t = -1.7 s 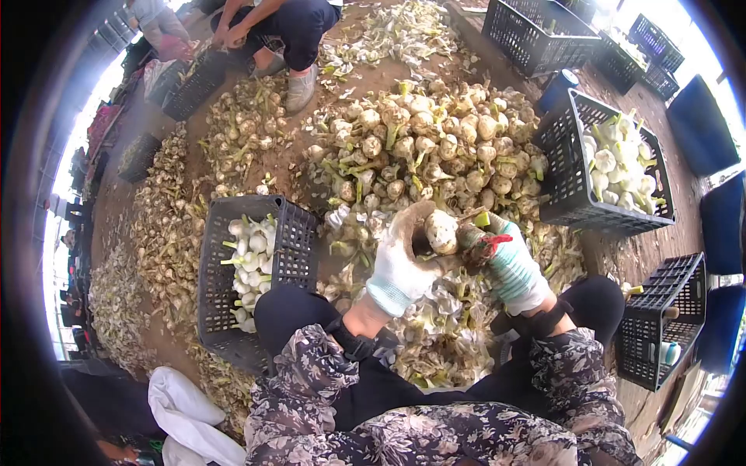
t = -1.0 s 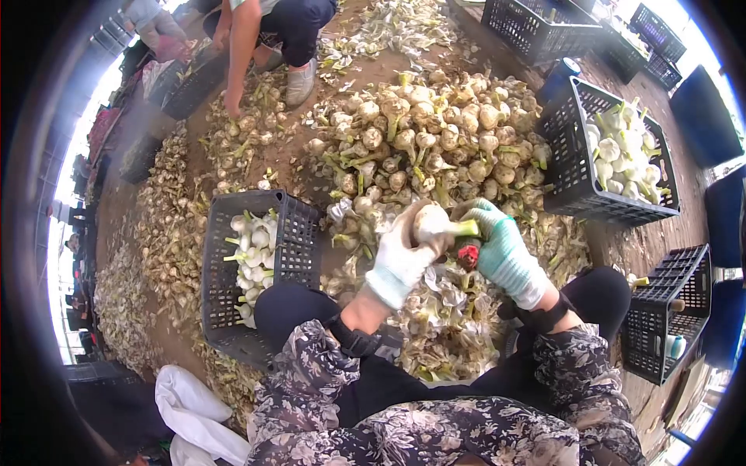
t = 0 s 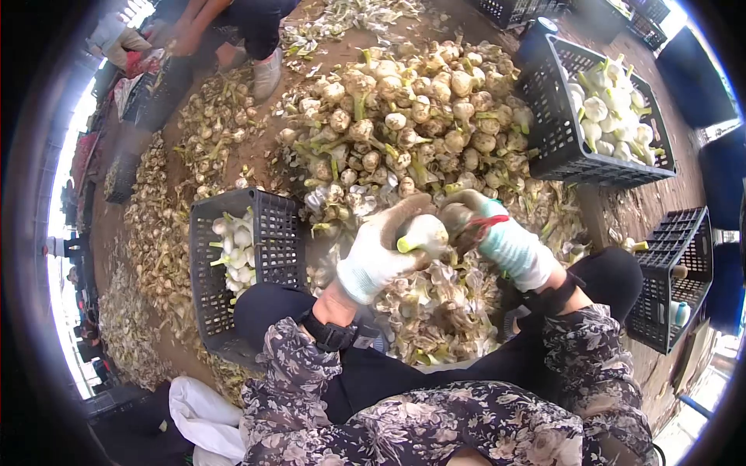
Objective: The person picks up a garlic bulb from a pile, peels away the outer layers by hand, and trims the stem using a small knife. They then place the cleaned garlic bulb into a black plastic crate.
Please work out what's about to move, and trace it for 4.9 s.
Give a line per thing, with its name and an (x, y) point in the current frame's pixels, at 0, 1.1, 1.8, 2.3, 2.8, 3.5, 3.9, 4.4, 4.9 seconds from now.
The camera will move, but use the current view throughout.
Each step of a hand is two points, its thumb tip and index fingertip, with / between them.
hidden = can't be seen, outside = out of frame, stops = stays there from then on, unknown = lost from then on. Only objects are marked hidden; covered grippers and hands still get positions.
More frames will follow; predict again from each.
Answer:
small knife with red handle: (478, 227) (454, 233) (450, 220) (421, 261) (444, 225) (401, 317) (452, 211) (424, 215) (421, 234)
garlic bulb with green stem: (425, 235) (418, 227) (401, 232) (396, 235) (392, 233) (376, 224) (371, 223) (323, 233) (259, 219)
left hand: (426, 255)/(418, 197) (400, 200)/(405, 191) (393, 205)/(401, 194) (383, 199)/(405, 201) (397, 208)/(402, 184) (365, 196)/(384, 195) (339, 191)/(375, 195) (303, 213)/(316, 208) (247, 208)/(261, 204)
right hand: (445, 216)/(442, 217) (433, 220)/(428, 200) (423, 208)/(419, 215) (416, 238)/(405, 214) (417, 213)/(406, 211) (398, 286)/(387, 265) (411, 211)/(402, 205) (418, 228)/(415, 225) (378, 229)/(373, 208)

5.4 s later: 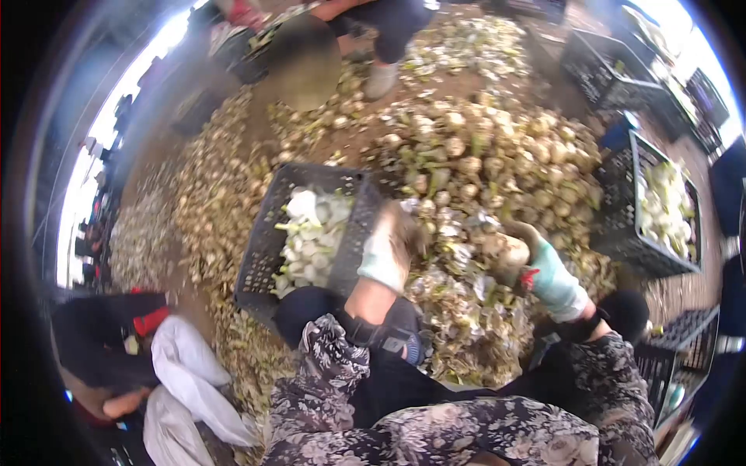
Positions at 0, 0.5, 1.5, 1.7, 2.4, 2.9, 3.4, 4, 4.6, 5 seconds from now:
small knife with red handle: (527, 278) (551, 315) (583, 309) (587, 293) (598, 293) (597, 268) (564, 313) (565, 307) (563, 289) (574, 289)
large garlic bulb with green stem: (504, 250) (512, 288) (543, 313) (547, 315) (552, 308) (534, 319) (532, 308) (530, 305) (503, 302) (564, 276)
left hand: (380, 206)/(402, 214) (518, 278)/(513, 266) (541, 329)/(549, 293) (540, 327)/(554, 297) (543, 309)/(540, 281) (541, 331)/(527, 284) (535, 332)/(524, 276) (525, 280)/(514, 264) (479, 260)/(504, 257) (526, 262)/(533, 260)
right hand: (501, 278)/(504, 228) (552, 288)/(566, 242) (572, 306)/(555, 294) (582, 295)/(565, 293) (577, 298)/(570, 288) (583, 272)/(578, 273) (551, 307)/(544, 268) (556, 298)/(547, 288) (554, 290)/(549, 280) (573, 285)/(568, 260)

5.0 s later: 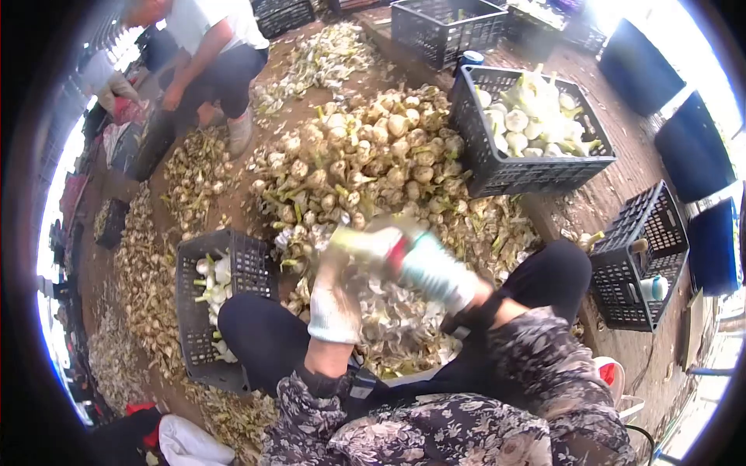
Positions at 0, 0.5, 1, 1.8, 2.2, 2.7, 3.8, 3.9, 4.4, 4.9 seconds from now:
small knife with red handle: (396, 253) (379, 237) (341, 216) (409, 233) (392, 246) (398, 248) (412, 262) (420, 236) (418, 250) (416, 248)
garlic bulb with green stem: hidden hidden (318, 240) (369, 228) (364, 235) (361, 229) (364, 243) (372, 247) (378, 244) (373, 240)
left hand: (322, 251)/(341, 244) (272, 242)/(277, 235) (262, 244)/(266, 235) (379, 253)/(362, 213) (355, 234)/(363, 219) (358, 234)/(355, 212) (368, 257)/(361, 219) (375, 262)/(371, 225) (376, 251)/(375, 225) (374, 247)/(370, 224)
right hand: (385, 251)/(379, 227) (373, 241)/(373, 235) (334, 226)/(328, 222) (389, 220)/(386, 210) (385, 241)/(380, 224) (386, 239)/(386, 225) (394, 250)/(405, 249) (387, 224)/(394, 237) (389, 237)/(394, 245) (392, 237)/(397, 240)

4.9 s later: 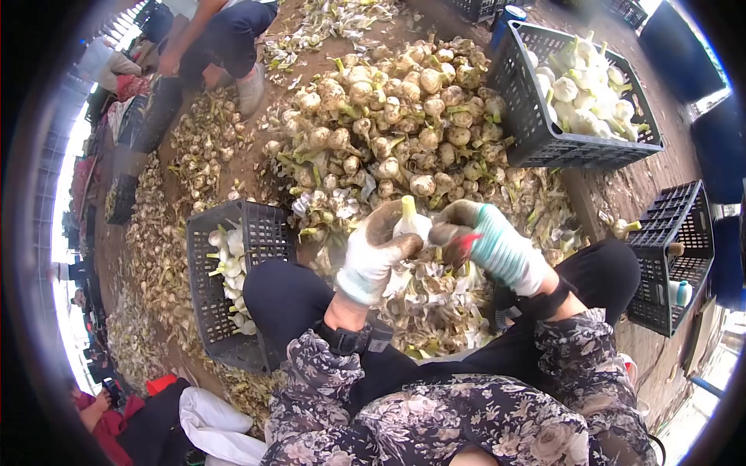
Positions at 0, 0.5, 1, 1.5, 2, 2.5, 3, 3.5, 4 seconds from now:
small knife with red handle: (464, 243) (452, 237) (465, 197) (441, 228) (404, 202) (407, 209) (461, 193) (440, 206) (438, 222)
garlic bulb with green stem: (411, 230) (411, 224) (377, 246) (342, 237) hidden hidden hidden hidden hidden
garlic bulb with green stem: hidden hidden hidden hidden hidden (357, 229) (385, 197) (387, 199) (381, 212)
left hand: (414, 241)/(406, 207) (407, 236)/(404, 198) (361, 217)/(370, 193) (305, 218)/(308, 203) (307, 216)/(282, 194) (315, 199)/(350, 199) (388, 213)/(376, 170) (410, 222)/(370, 174) (347, 198)/(387, 197)
right hand: (437, 229)/(440, 230) (430, 227)/(431, 210) (445, 203)/(439, 198) (444, 233)/(431, 213) (412, 197)/(409, 173) (371, 210)/(354, 179) (429, 192)/(418, 181) (417, 200)/(414, 188) (417, 221)/(413, 205)

